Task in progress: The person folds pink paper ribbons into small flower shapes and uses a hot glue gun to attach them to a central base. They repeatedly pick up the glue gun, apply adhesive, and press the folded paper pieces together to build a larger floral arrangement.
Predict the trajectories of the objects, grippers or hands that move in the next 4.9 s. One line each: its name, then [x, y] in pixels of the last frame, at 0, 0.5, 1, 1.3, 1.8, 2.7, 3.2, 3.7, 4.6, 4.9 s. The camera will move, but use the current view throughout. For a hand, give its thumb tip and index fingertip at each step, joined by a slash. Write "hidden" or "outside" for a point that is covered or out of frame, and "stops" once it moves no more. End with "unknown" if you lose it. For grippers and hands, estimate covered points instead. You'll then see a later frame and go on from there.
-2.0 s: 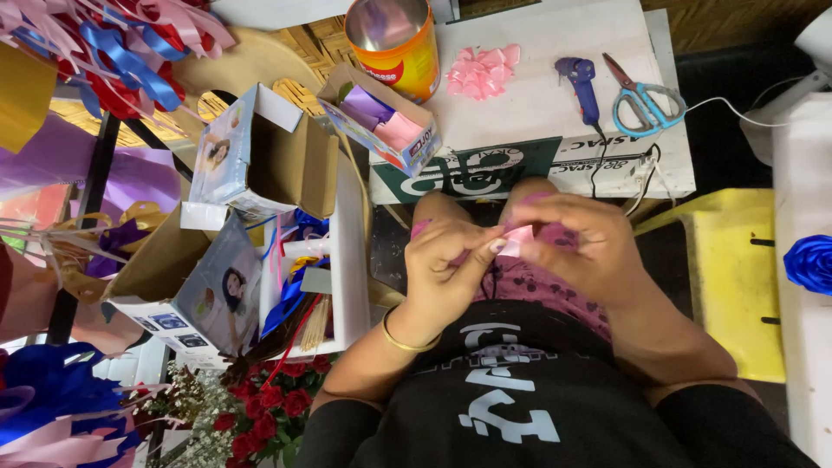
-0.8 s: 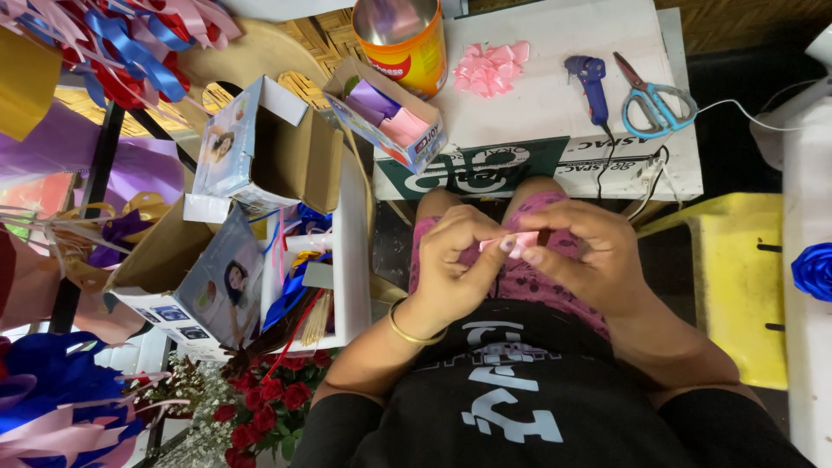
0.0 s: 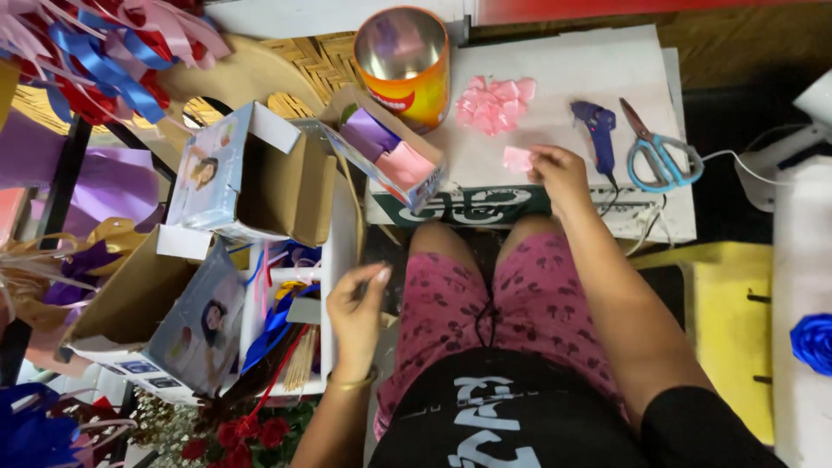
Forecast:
blue hot glue gun: [598, 129] [598, 129] [598, 129] [598, 129] [598, 129] [584, 121] [540, 143] [537, 141] [535, 153] [534, 156]
pink ribbon piece: [517, 159] [523, 85] stops
pink ribbon piece: hidden hidden hidden hidden [402, 148] [488, 153] stops
left hand: [385, 272]/[382, 269] [340, 265]/[351, 296] [399, 162]/[408, 157] [403, 176]/[408, 153] [386, 140]/[381, 144] [485, 157]/[491, 151] [482, 160]/[489, 145] stops
right hand: [532, 156]/[533, 147] [518, 127]/[517, 118] [554, 292]/[555, 277] [561, 298]/[558, 277] [583, 257]/[582, 246] [568, 136]/[572, 137] [531, 152]/[546, 152] [527, 151]/[544, 150] [528, 164]/[540, 160] [528, 167]/[541, 165]

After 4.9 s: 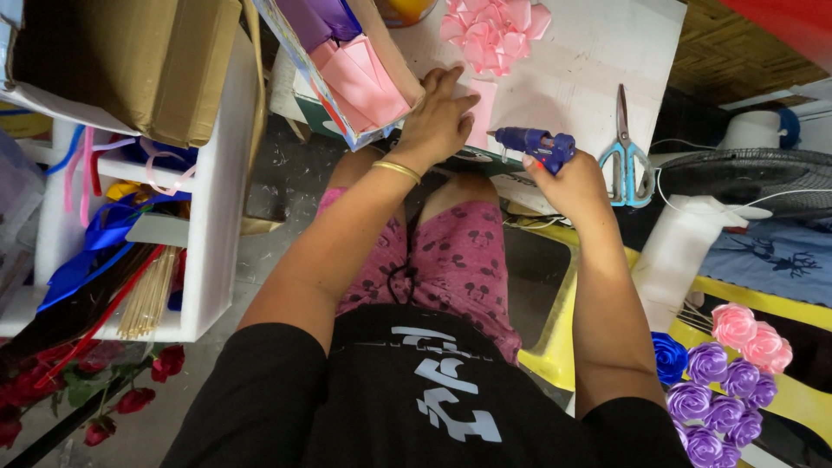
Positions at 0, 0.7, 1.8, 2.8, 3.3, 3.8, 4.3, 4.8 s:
blue hot glue gun: [536, 143] [593, 108] stops
left hand: [467, 118]/[478, 99] [466, 139]/[478, 122] [474, 127]/[471, 124] [479, 123]/[476, 88] [476, 121]/[484, 93] [475, 118]/[484, 97] [475, 120]/[482, 104] [475, 118]/[483, 107]
right hand: [527, 159]/[537, 156] [579, 121]/[592, 116] [472, 168]/[487, 135] [493, 95]/[494, 79] [504, 97]/[497, 91] [503, 95]/[490, 91] [507, 106]/[491, 99] [512, 123]/[501, 110]

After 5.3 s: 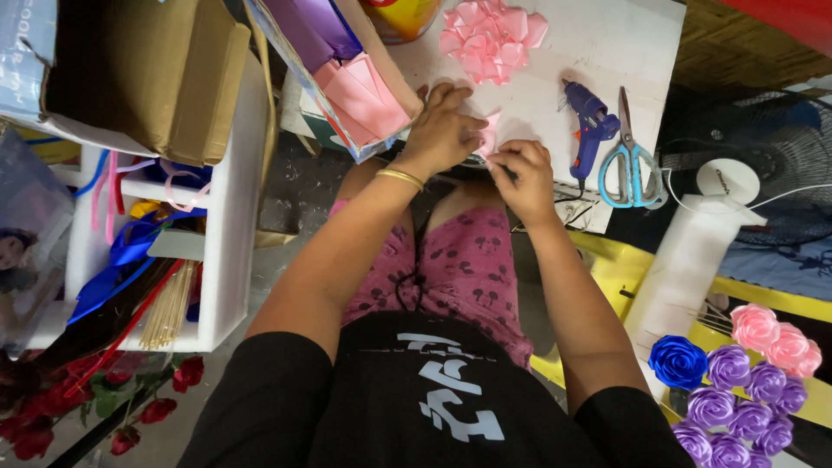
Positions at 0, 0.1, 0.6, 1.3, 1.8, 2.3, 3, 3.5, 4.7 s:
pink ribbon piece: [487, 135] [488, 134] [489, 135] [487, 134] [485, 134] [484, 135] [483, 135] [484, 140] outside
left hand: [480, 140]/[484, 127] [480, 140]/[484, 127] [479, 142]/[484, 130] [480, 146]/[485, 129] [480, 145]/[485, 125] [478, 141]/[483, 125] [479, 144]/[481, 123] [473, 133]/[480, 128] outside
right hand: [487, 163]/[488, 157] [490, 159]/[491, 156] [489, 143]/[497, 135] [512, 139]/[505, 121] [499, 118]/[502, 112] [493, 117]/[495, 113] [500, 143]/[488, 134] [506, 151]/[487, 137] outside

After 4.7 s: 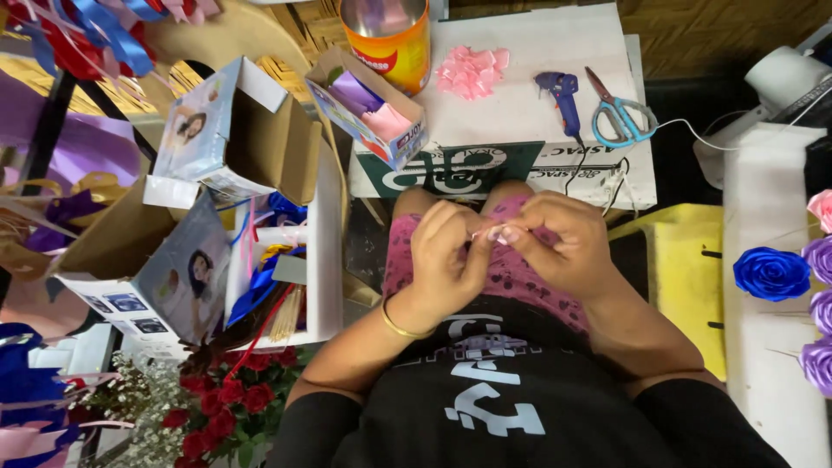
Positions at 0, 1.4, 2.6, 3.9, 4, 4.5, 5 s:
pink ribbon piece: [497, 234] [505, 236] [523, 225] [490, 76] [478, 74] hidden hidden
left hand: [491, 226]/[493, 234] [466, 208]/[474, 214] [403, 246]/[360, 199] [393, 238]/[369, 201] [391, 230]/[378, 209] [395, 116]/[387, 112] [386, 113]/[382, 113]
right hand: [500, 230]/[506, 236] [524, 235]/[528, 235] [545, 219]/[550, 218] [488, 73]/[492, 68] [488, 79]/[489, 86] [507, 240]/[515, 222] [564, 208]/[565, 207]

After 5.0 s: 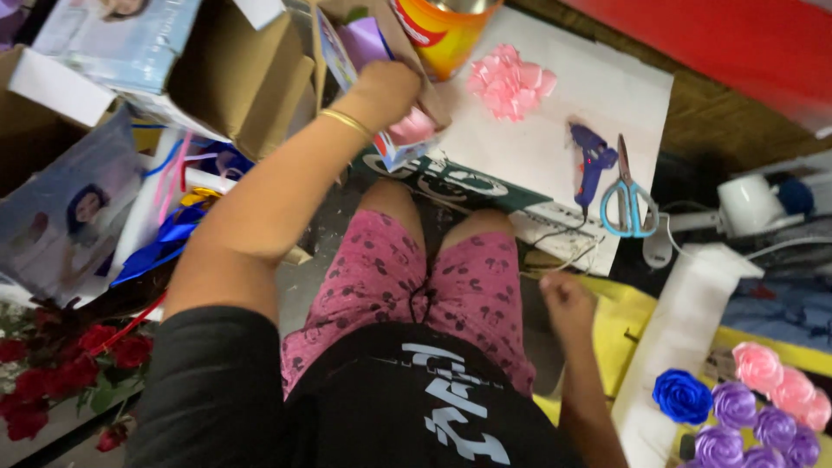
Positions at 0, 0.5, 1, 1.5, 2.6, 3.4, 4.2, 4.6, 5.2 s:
blue hot glue gun: [593, 157] [592, 156] [592, 162] [548, 164] [545, 180] [593, 152] stops
pink ribbon piece: hidden [523, 158] [500, 155] [498, 156] [499, 156] [497, 159] [499, 157] stops
left hand: [403, 103]/[397, 100] [516, 168]/[519, 155] [492, 163]/[499, 148] [492, 164]/[497, 149] [491, 166]/[497, 150] [487, 187]/[495, 169] [491, 176]/[494, 171] [496, 172]/[495, 169] [495, 170]/[494, 164]
right hand: [546, 283]/[545, 280] [569, 167]/[593, 165] [581, 170]/[577, 179] [537, 172]/[545, 170] [534, 191]/[543, 185] [580, 161]/[586, 168] [500, 198]/[500, 190] [497, 195]/[503, 180] [491, 198]/[503, 176]

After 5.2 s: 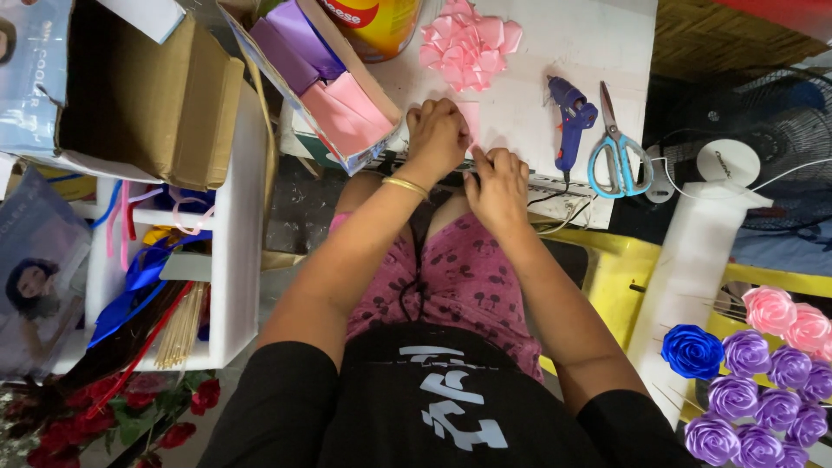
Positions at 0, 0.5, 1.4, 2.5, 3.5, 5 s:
left hand: [465, 143]/[462, 137] [467, 143]/[460, 111] [466, 140]/[472, 118] [468, 140]/[472, 124] stops
right hand: [464, 178]/[473, 152] [484, 120]/[483, 103] [486, 117]/[482, 114] [478, 165]/[478, 156] [474, 152]/[477, 145] [493, 143]/[481, 137]

